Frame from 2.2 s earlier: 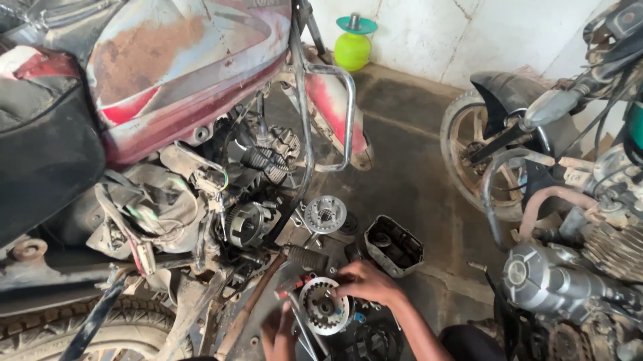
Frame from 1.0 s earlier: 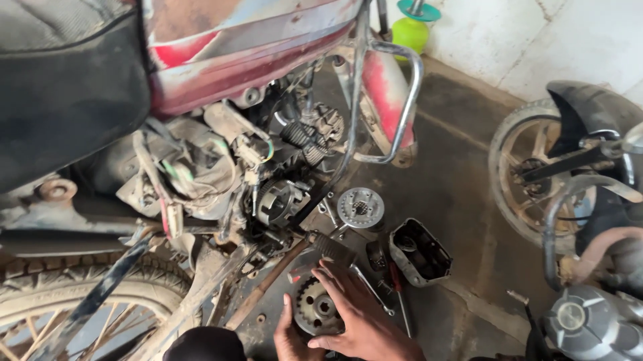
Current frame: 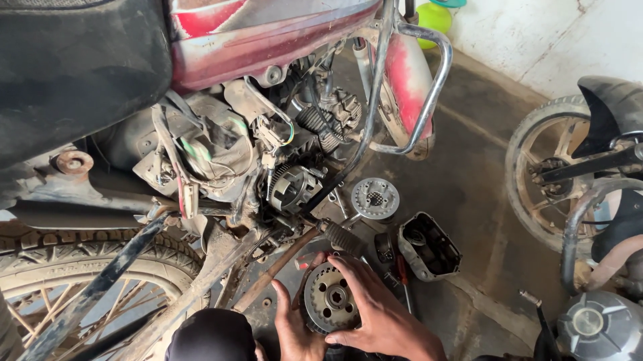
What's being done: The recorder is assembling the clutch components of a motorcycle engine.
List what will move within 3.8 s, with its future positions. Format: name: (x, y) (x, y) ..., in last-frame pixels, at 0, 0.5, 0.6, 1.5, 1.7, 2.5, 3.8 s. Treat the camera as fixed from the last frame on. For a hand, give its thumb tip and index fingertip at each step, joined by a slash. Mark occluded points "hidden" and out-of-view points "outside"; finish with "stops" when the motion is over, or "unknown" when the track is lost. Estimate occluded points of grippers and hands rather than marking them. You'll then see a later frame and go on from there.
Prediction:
round toothed clutch hub with stacked plates: (335, 296) (335, 299) (336, 299) (335, 301) (335, 302) (320, 294) (317, 304)
left hand: (270, 280)/(318, 259) (275, 281)/(321, 258) (276, 282)/(320, 259) (291, 282)/(321, 262) (296, 283)/(319, 262) (268, 286)/(304, 258) (267, 287)/(313, 264)
right hand: (329, 339)/(336, 254) (338, 346)/(332, 259) (338, 348)/(332, 260) (336, 351)/(331, 259) (335, 350)/(331, 259) (336, 346)/(336, 255) (335, 325)/(341, 249)

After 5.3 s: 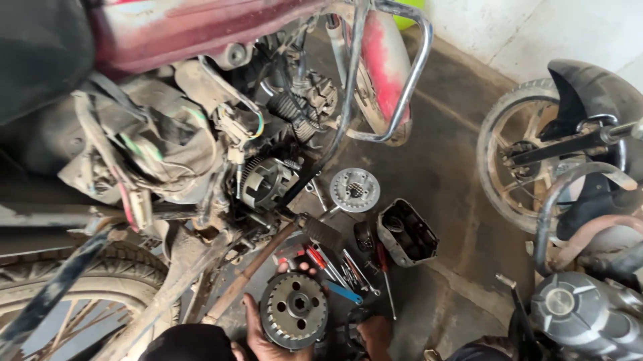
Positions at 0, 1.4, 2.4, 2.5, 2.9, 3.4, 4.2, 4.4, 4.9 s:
round toothed clutch hub with stacked plates: (294, 308) (321, 317) (317, 323) (318, 323) (319, 324) (315, 324) (304, 312) stops
black clutch friction ring: (348, 339) (320, 317) (316, 323) (317, 323) (318, 324) (314, 324) hidden hidden hidden
left hand: (243, 298)/(285, 266) (261, 299)/(320, 266) (260, 300)/(315, 271) (260, 301)/(315, 270) (261, 304)/(316, 272) (259, 304)/(312, 272) (264, 302)/(290, 273) stops
right hand: (359, 317)/(367, 322) (343, 348)/(333, 342) outside/(323, 288) outside/(323, 287) outside/(331, 281) outside/(325, 283) (280, 247)/(276, 231) (262, 248)/(257, 229) (268, 238)/(259, 233)

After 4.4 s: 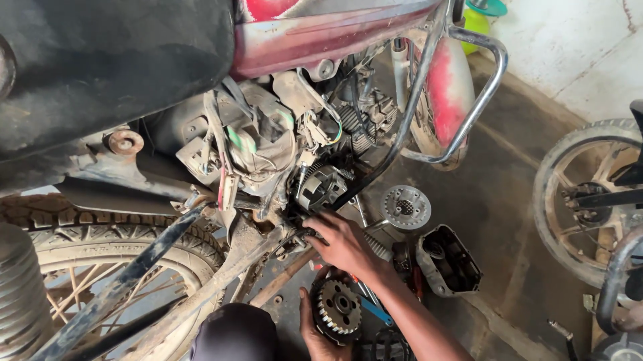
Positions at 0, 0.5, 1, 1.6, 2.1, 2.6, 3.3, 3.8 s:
round toothed clutch hub with stacked plates: (338, 306) (339, 308) (338, 307) (351, 314) (354, 306) (369, 324) (365, 322) (370, 331)
silver toothed clutch plate ring: hidden hidden (301, 250) (378, 244) (363, 239) (401, 260) (400, 266) (408, 282)
grey cleaning rag: hidden hidden hidden hidden hidden (419, 337) (454, 263) (437, 274)
left hand: (301, 292)/(326, 271) (302, 291)/(328, 271) (301, 291)/(328, 269) (309, 293)/(349, 273) (316, 282)/(351, 262) (340, 293)/(377, 273) (334, 288)/(372, 276) (355, 296)/(379, 287)
right hand: (306, 241)/(305, 223) (312, 233)/(305, 227) (314, 241)/(311, 236) (408, 236)/(405, 234) (400, 244)/(397, 246) (345, 308)/(347, 297) (467, 263)/(452, 248) (421, 269)/(423, 252)

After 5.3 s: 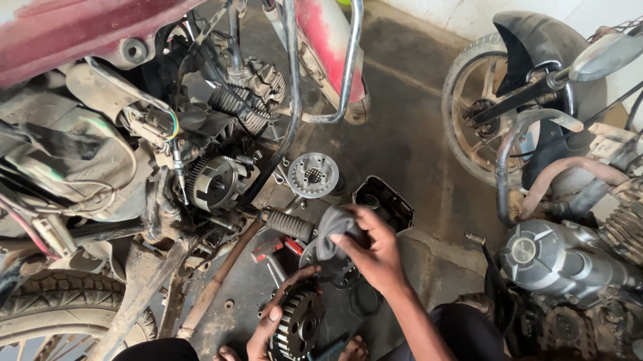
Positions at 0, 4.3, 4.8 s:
right hand: (332, 240)/(336, 213) (297, 296)/(286, 292) (308, 275)/(311, 284)

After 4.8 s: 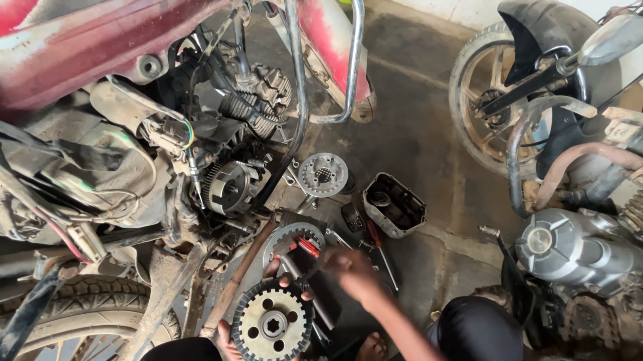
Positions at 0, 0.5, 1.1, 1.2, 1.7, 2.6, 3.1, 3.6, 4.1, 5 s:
round toothed clutch hub with stacked plates: hidden (280, 318) (278, 311) (281, 310) (291, 313) (293, 317) (298, 317) (303, 314) (306, 313) (301, 313)
silver toothed clutch plate ring: hidden (314, 239) (278, 311) (281, 310) (290, 314) (293, 319) (298, 320) (302, 317) (306, 316) hidden
right hand: (324, 274)/(327, 283) (344, 245)/(338, 238) (316, 311)/(304, 300) (318, 316)/(306, 307) outside/(285, 284) outside/(282, 278) outside/(280, 281) outside/(283, 280) outside/(293, 278) (398, 284)/(366, 213)

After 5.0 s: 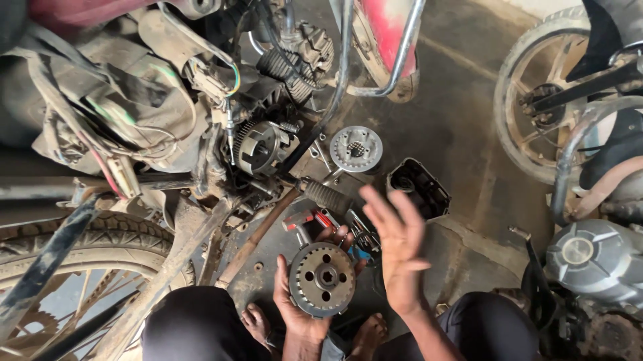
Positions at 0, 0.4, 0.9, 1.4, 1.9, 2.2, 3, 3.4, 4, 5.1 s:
round toothed clutch hub with stacked plates: (323, 279) (326, 277) (327, 278) (316, 274) (311, 274) (314, 271) (318, 270) (316, 272) (319, 268) (326, 278)
black clutch friction ring: hidden hidden hidden hidden (369, 245) (369, 245) (373, 251) (369, 251) (370, 246) (362, 229)
left hand: (275, 256)/(327, 228) (274, 259)/(317, 245) (276, 259)/(322, 242) (279, 256)/(307, 235) (275, 259)/(297, 243) (272, 261)/(297, 237) (279, 255)/(303, 231) (278, 256)/(301, 233) (279, 254)/(304, 230) (283, 254)/(316, 228)
right hand: (440, 261)/(410, 189) (325, 319)/(323, 229) (328, 325)/(318, 235) (325, 320)/(320, 231) (375, 216)/(384, 193) (371, 250)/(382, 249) (364, 272)/(368, 273) (358, 275)/(364, 279) (366, 263)/(372, 255) (375, 229)/(377, 224)

